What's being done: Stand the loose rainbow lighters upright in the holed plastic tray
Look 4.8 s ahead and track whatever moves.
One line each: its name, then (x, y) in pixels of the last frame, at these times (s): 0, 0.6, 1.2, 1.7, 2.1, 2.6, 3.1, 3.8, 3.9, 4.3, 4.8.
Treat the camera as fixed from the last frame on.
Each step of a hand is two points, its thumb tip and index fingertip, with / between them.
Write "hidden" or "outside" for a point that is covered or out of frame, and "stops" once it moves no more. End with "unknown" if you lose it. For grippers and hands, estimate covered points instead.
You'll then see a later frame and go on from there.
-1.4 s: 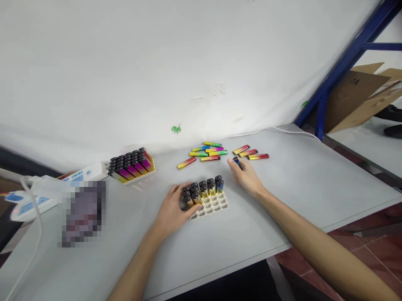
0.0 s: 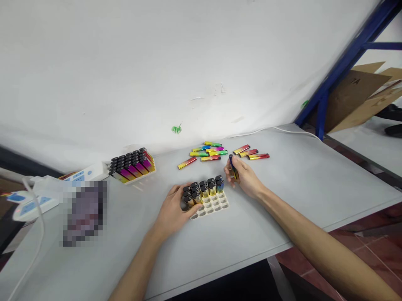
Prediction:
blue and yellow lighter: (234, 167) (241, 166) (236, 167) (228, 187) (207, 198) stops
blue and yellow lighter: (200, 149) (200, 149) (200, 149) (200, 149) (200, 149) (200, 149) (200, 149) (207, 136) (211, 143) (229, 160) (228, 166)
left hand: (197, 203)/(193, 184) (197, 203)/(193, 184) (197, 202)/(193, 184) (198, 204)/(193, 186) (197, 207)/(193, 187) (197, 208)/(193, 186) (199, 210)/(193, 185) (200, 210)/(194, 186) (201, 210)/(195, 186) (124, 184)/(111, 179) (142, 186)/(145, 183)
right hand: (232, 157)/(229, 166) (239, 155)/(243, 171) (236, 154)/(234, 172) (230, 186)/(231, 178) (210, 203)/(209, 196) (208, 201)/(209, 198) (203, 143)/(202, 145) (204, 139)/(203, 136) (208, 147)/(210, 146) (225, 159)/(225, 161) (227, 160)/(221, 166)

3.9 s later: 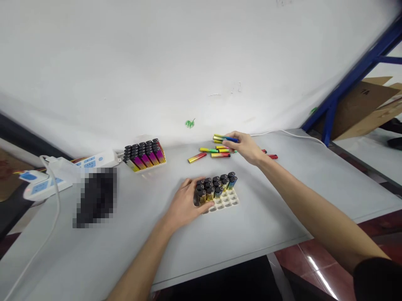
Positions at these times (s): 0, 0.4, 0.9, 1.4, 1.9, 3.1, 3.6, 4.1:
blue and yellow lighter: (226, 138) (243, 155) (241, 161) (248, 162) (248, 162) (233, 184) (228, 187) (226, 189)
left hand: (212, 202)/(207, 179) (139, 170)/(126, 164) (158, 173)/(159, 171) (205, 202)/(199, 178) stops
right hand: (223, 142)/(224, 141) (239, 155)/(237, 157) (240, 155)/(233, 161) (247, 151)/(247, 168) (248, 150)/(249, 168) (239, 182)/(241, 175) (233, 189)/(233, 184) (232, 190)/(231, 188)

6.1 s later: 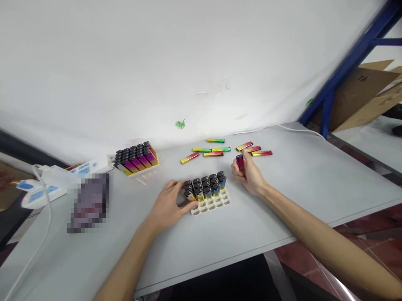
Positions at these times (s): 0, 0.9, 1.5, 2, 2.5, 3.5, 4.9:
purple and yellow lighter: (240, 164) (241, 166) (230, 162) (226, 184) (222, 183) stops
red and yellow lighter: (262, 153) (262, 153) (262, 153) (262, 153) (262, 153) (253, 157) (251, 157)
left hand: (195, 201)/(191, 183) (194, 201)/(191, 183) (194, 202)/(191, 183) (192, 200)/(189, 183) (194, 203)/(190, 182) (198, 208)/(188, 175) (198, 208)/(190, 185)
right hand: (240, 151)/(239, 171) (241, 152)/(243, 174) (230, 163)/(229, 167) (229, 184)/(230, 180) (234, 163)/(235, 170) (258, 162)/(257, 160) (256, 146)/(250, 164)

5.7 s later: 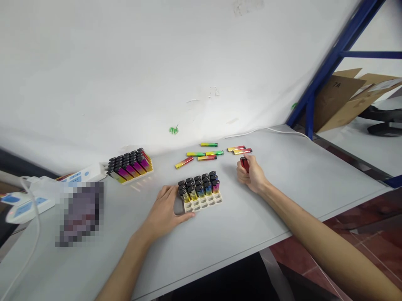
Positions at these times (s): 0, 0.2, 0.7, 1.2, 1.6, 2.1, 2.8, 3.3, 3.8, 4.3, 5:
red and yellow lighter: (245, 165) (245, 165) (241, 165) (206, 195) (188, 198) (182, 202) stops
green and yellow lighter: (209, 145) (209, 145) (209, 145) (209, 145) (209, 145) (209, 145) (218, 137) (228, 163) stops
left hand: (193, 212)/(185, 189) (193, 211)/(185, 189) (193, 212)/(185, 188) (196, 212)/(187, 189) (194, 211)/(188, 196) (196, 213)/(188, 189) (195, 216)/(187, 187) (194, 213)/(186, 189) (193, 212)/(186, 191) (191, 208)/(184, 185) (188, 203)/(184, 181)
right hand: (243, 153)/(247, 171) (243, 152)/(247, 170) (244, 152)/(239, 170) (209, 195)/(210, 184) (189, 201)/(190, 196) (207, 142)/(210, 144) (215, 135)/(219, 137) (227, 150)/(231, 169) (227, 152)/(232, 169) (225, 156)/(231, 170) (233, 160)/(236, 159)

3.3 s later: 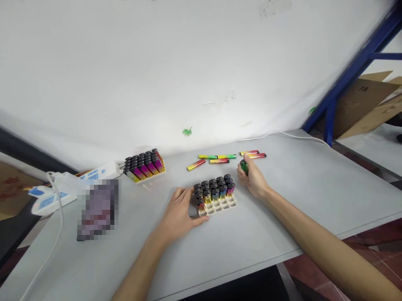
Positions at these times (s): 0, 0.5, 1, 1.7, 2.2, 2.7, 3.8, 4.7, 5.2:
green and yellow lighter: (244, 167) (246, 168) (243, 170) (252, 171) (210, 201) (206, 205) stops
green and yellow lighter: (208, 156) (208, 156) (208, 156) (208, 156) (208, 156) (208, 156) (237, 170) (245, 170) (244, 170)
left hand: (208, 216)/(199, 191) (206, 215)/(199, 193) (205, 211)/(198, 187) (202, 206)/(198, 183) (207, 208)/(201, 184) (209, 207)/(199, 180) (206, 211)/(201, 186) (203, 210)/(197, 186) (207, 213)/(198, 183)
right hand: (244, 154)/(246, 173) (243, 156)/(248, 173) (240, 160)/(246, 175) (255, 166)/(256, 164) (214, 204)/(212, 203) (212, 154)/(212, 152) (232, 161)/(229, 168) (242, 159)/(248, 176) (243, 157)/(248, 176)

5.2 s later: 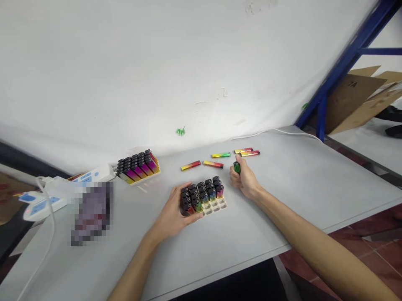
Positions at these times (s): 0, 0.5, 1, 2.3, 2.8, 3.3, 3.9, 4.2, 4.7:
green and yellow lighter: (237, 168) (234, 166) (232, 175) (206, 201) stops
green and yellow lighter: (221, 155) (221, 155) (221, 155) (234, 159) (254, 194) (254, 197) (248, 196) (233, 199) (217, 198)
left hand: (201, 212)/(192, 183) (200, 209)/(190, 182) (201, 210)/(190, 180) (201, 212)/(189, 179) (204, 217)/(183, 186) (202, 217)/(181, 189) (201, 217)/(182, 191) stops
right hand: (235, 155)/(240, 174) (237, 154)/(233, 173) (236, 171)/(239, 164) (234, 154)/(238, 154) (257, 183)/(254, 204) (256, 185)/(254, 208) (253, 186)/(241, 199) (227, 205)/(230, 198) (217, 202)/(216, 193)

